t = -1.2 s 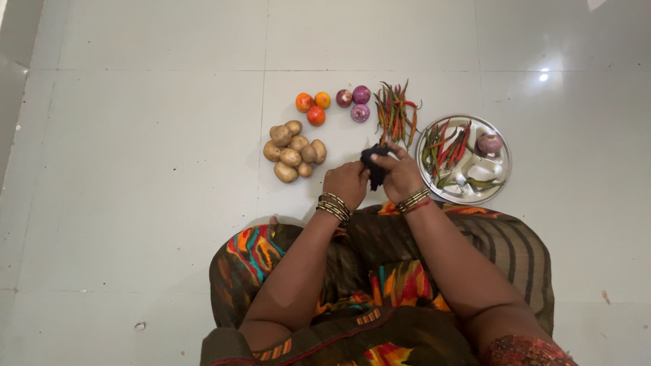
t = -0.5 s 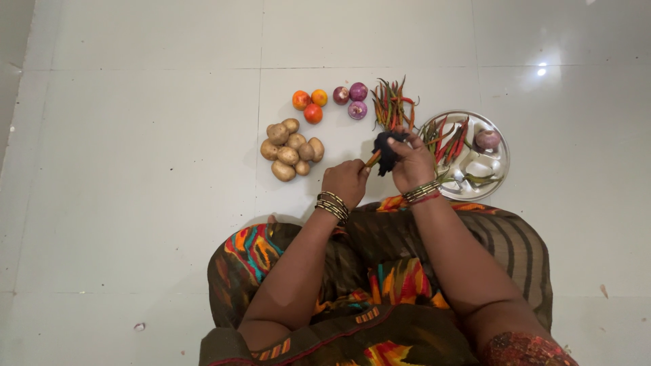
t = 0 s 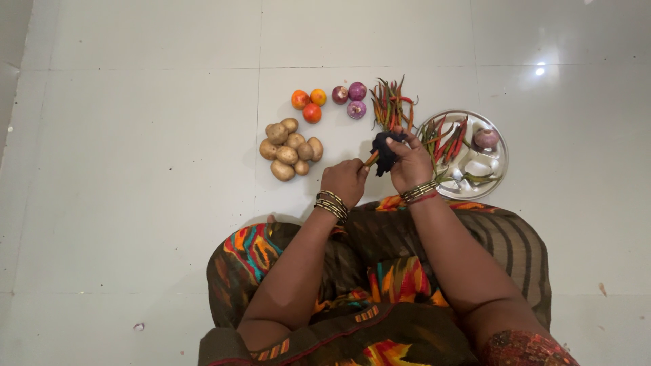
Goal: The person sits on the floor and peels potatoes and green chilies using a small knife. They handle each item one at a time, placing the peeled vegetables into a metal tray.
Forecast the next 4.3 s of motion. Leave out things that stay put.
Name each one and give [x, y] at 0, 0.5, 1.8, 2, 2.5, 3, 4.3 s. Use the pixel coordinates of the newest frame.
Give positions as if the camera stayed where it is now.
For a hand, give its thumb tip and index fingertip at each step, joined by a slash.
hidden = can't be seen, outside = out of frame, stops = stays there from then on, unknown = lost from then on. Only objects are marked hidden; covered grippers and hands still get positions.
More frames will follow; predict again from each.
black cloth: [386, 149] [385, 151] [375, 160] [385, 152] [382, 153] [381, 156] [380, 179]
right hand: [390, 141]/[398, 129] [390, 142]/[398, 129] [378, 150]/[386, 137] [391, 142]/[397, 129] [387, 144]/[396, 131] [385, 146]/[392, 133] [376, 150]/[373, 159]

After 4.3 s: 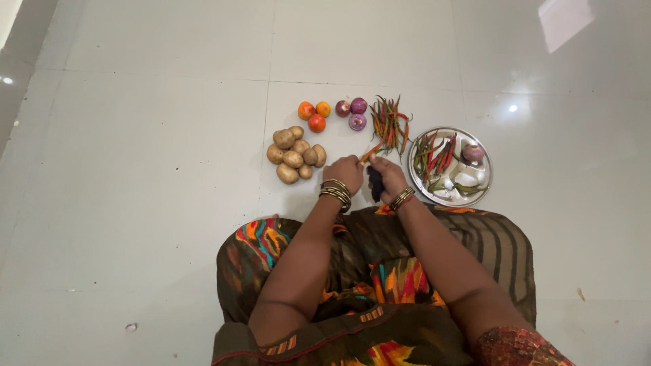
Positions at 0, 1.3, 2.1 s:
black cloth: [375, 182] hidden [518, 199]
left hand: [362, 164]/[356, 167] [376, 176]/[364, 173] [370, 178]/[359, 174]
right hand: [373, 154]/[370, 164] [394, 126]/[405, 130] [517, 173]/[511, 179]

